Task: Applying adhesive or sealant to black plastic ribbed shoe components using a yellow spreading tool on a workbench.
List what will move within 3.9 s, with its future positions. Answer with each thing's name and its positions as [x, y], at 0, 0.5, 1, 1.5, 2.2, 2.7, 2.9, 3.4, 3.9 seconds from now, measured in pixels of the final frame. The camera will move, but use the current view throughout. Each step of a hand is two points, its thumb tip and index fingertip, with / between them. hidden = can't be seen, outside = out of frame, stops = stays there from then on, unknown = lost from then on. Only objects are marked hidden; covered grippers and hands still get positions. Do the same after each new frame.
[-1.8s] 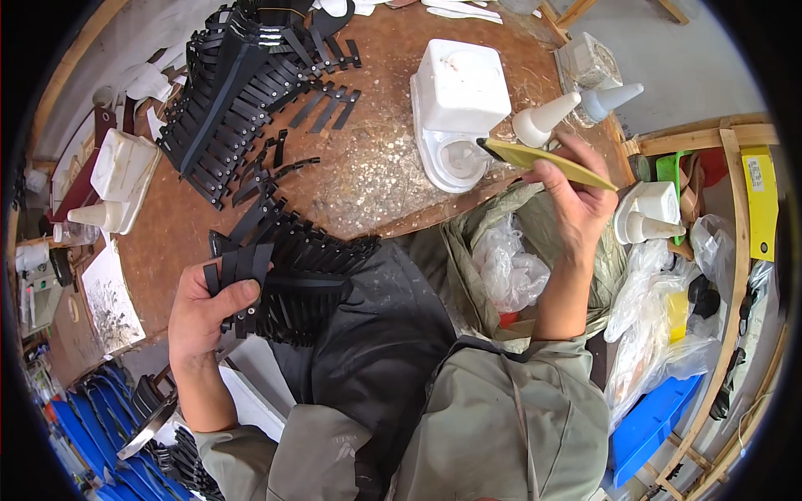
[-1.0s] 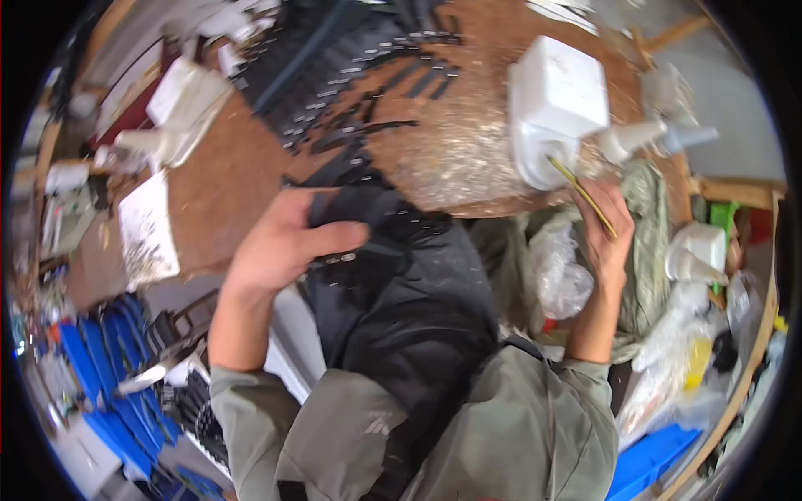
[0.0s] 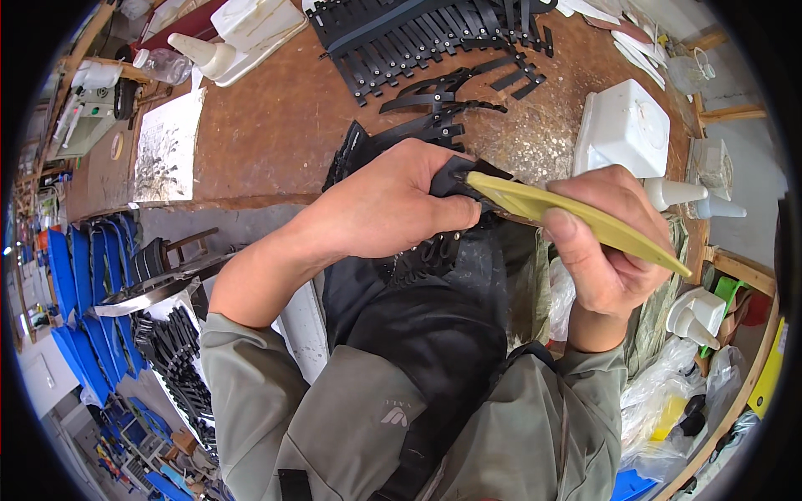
yellow glue brush: [570, 218] [600, 220] [627, 206] [593, 203] [655, 226] [350, 168] [333, 167] [325, 172] [326, 175]
black strappy shoe upper: [420, 225] [429, 219] [447, 205] [447, 202] [384, 200] [373, 227] [353, 230] [328, 243] [337, 242]
left hand: [478, 214]/[489, 207] [482, 221]/[489, 205] [481, 217]/[486, 196] [484, 225]/[489, 213] [249, 187]/[250, 160] [242, 199]/[256, 183] [254, 200]/[271, 181] [272, 205]/[270, 147] [274, 209]/[277, 155]
right hand: [551, 207]/[565, 176] [587, 203]/[594, 177] [612, 198]/[617, 180] [568, 200]/[581, 174] [653, 192]/[647, 176] [302, 171]/[309, 165] [286, 172]/[302, 173] [283, 172]/[303, 181] [283, 178]/[304, 187]

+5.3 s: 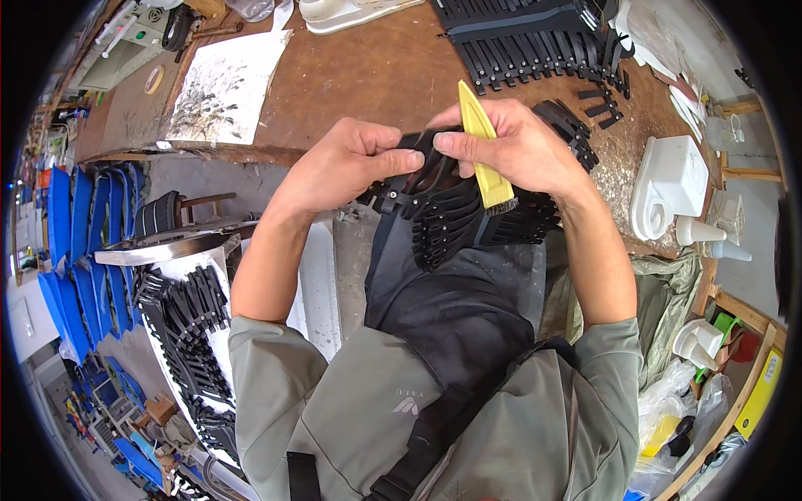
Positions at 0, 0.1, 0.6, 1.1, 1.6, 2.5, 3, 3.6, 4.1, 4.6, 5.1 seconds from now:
yellow glue brush: [484, 148] [485, 148] [492, 137] [496, 146] [524, 132] [594, 106] [676, 207] [554, 101] [575, 147] [569, 124] [607, 185]
black strappy shoe upper: [474, 213] [475, 213] [484, 212] [481, 212] [478, 199] [501, 178] [424, 146] [428, 138] [442, 140] [442, 142] [459, 141]
left hand: [421, 157]/[411, 174] [423, 153]/[414, 171] [450, 166]/[457, 169] [455, 176]/[464, 175] [469, 179]/[477, 169] [469, 167]/[478, 151] [367, 34]/[356, 13] [508, 167]/[513, 153] [517, 132]/[510, 123] [536, 152]/[528, 121] [544, 151]/[534, 125]
right hand: [441, 141]/[441, 144] [440, 142]/[443, 147] [450, 139]/[459, 150] [461, 150]/[461, 152] [514, 138]/[511, 120] [585, 109]/[578, 104] [682, 181]/[671, 171] [549, 124]/[561, 125] [568, 164]/[576, 169] [555, 144]/[567, 144] [587, 176]/[593, 172]

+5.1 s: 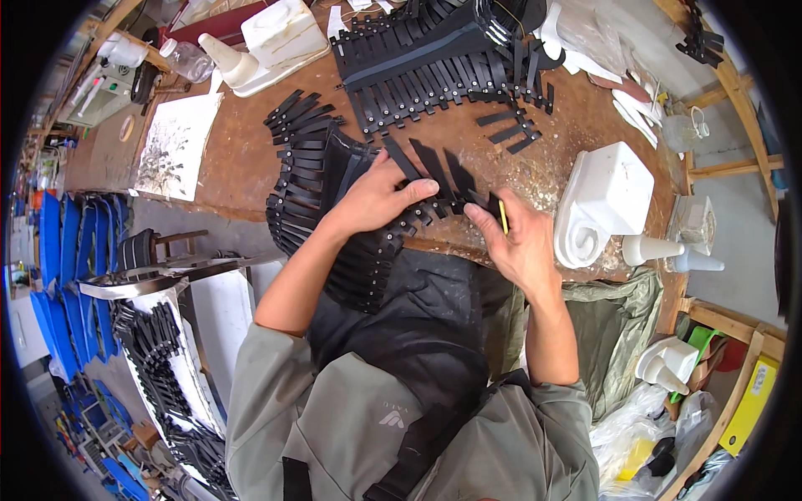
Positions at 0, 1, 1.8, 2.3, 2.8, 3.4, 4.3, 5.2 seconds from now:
yellow glue brush: [504, 217] [523, 209] [511, 228] [520, 232] [520, 226] [515, 231] [548, 216] [576, 187]
black strappy shoe upper: [338, 194] [383, 208] [384, 208] [384, 213] [391, 214] [391, 213] [390, 209] [391, 204]
left hand: [432, 190]/[425, 164] [475, 252]/[481, 251] [473, 253]/[475, 264] [470, 246]/[468, 252] [480, 254]/[476, 271] [485, 258]/[490, 263] [485, 258]/[485, 259] [472, 245]/[475, 245]
right hand: [476, 211]/[489, 204] [480, 230]/[500, 232] [478, 236]/[487, 223] [485, 236]/[492, 223] [486, 231]/[491, 222] [483, 234]/[485, 228] [530, 218]/[530, 199] [564, 192]/[570, 177]

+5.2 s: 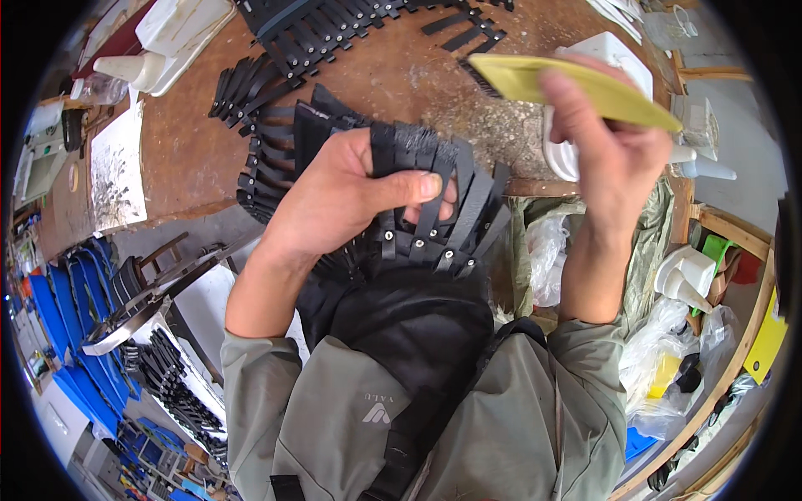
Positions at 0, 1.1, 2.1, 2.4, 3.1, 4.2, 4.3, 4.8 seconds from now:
yellow glue brush: [570, 88] [519, 202] [529, 221] [551, 196] [622, 175] [605, 188] [586, 168] [592, 179]
black strappy shoe upper: [326, 157] [326, 163] [338, 167] [346, 160] [377, 146] [348, 149] [347, 148] [354, 146]
left hand: [444, 183]/[448, 182] [467, 169]/[449, 164] [490, 168]/[501, 169] [505, 217]/[505, 217] [506, 184]/[498, 187] [509, 193]/[509, 192] [508, 198]/[508, 194] [511, 202]/[514, 189]
right hand: [555, 95]/[558, 76] [496, 178]/[489, 177] [495, 201]/[500, 209] [506, 187]/[505, 177] [614, 170]/[616, 162] [591, 185]/[598, 167] [567, 166]/[574, 147] [573, 176]/[581, 160]

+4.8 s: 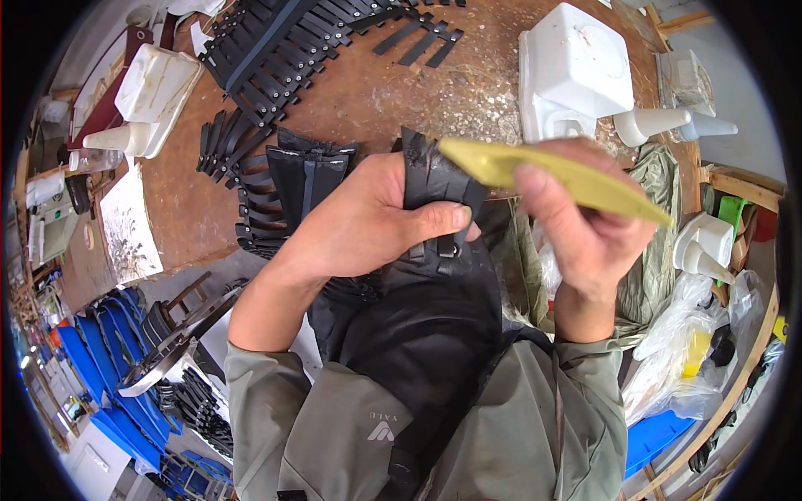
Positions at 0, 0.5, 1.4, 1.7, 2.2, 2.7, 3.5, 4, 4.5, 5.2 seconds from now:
yellow glue brush: [551, 178] [582, 176] [498, 223] [504, 207] [460, 240] [612, 302] hidden [554, 52] [630, 105] [607, 139]
black strappy shoe upper: [309, 194] [309, 190] [303, 211] [324, 215] [312, 214] [283, 260] hidden hidden hidden hidden
black strappy shoe upper: [266, 50] [266, 50] [266, 50] [266, 50] [266, 50] [266, 50] [266, 50] [266, 50] [266, 50] [292, 24]
left hand: [474, 217]/[481, 201] [456, 210]/[459, 204] [452, 175]/[453, 170] [321, 262]/[332, 255] [319, 269]/[354, 262] [235, 306]/[232, 277] unknown
right hand: [528, 179]/[534, 159] [561, 180]/[564, 161] [462, 226]/[463, 206] [461, 187]/[474, 210] [406, 230]/[430, 252] [580, 298]/[594, 307] unknown

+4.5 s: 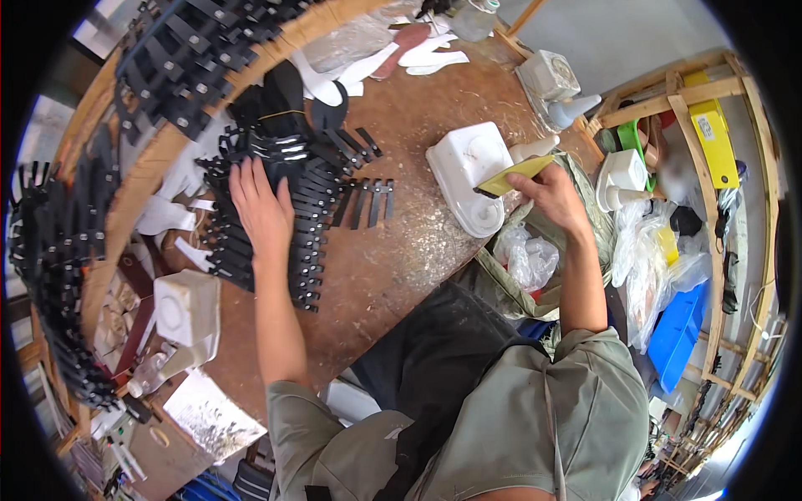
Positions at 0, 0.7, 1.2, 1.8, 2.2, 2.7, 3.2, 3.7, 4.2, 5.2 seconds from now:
yellow glue brush: [514, 177] [509, 203] stops
black strappy shoe upper: [269, 232] [281, 233] [278, 234] [288, 228] [406, 413] [381, 324] [378, 328] [379, 328] [374, 330] [369, 381]
left hand: [281, 182]/[255, 163] [263, 191]/[247, 180] [261, 170]/[243, 150] [305, 159]/[277, 163] [269, 398]/[307, 321] [338, 360]/[340, 336] [308, 374]/[303, 361] [325, 365]/[325, 346] [300, 377]/[296, 369] [337, 375]/[329, 369]
right hand: [512, 176]/[513, 181] [429, 259]/[426, 238] [281, 203]/[285, 190] [292, 290]/[292, 283] [405, 361]/[400, 362] [329, 279]/[305, 273] [340, 305]/[330, 291] [337, 303]/[327, 291] [346, 328]/[332, 315] [320, 321]/[312, 320]

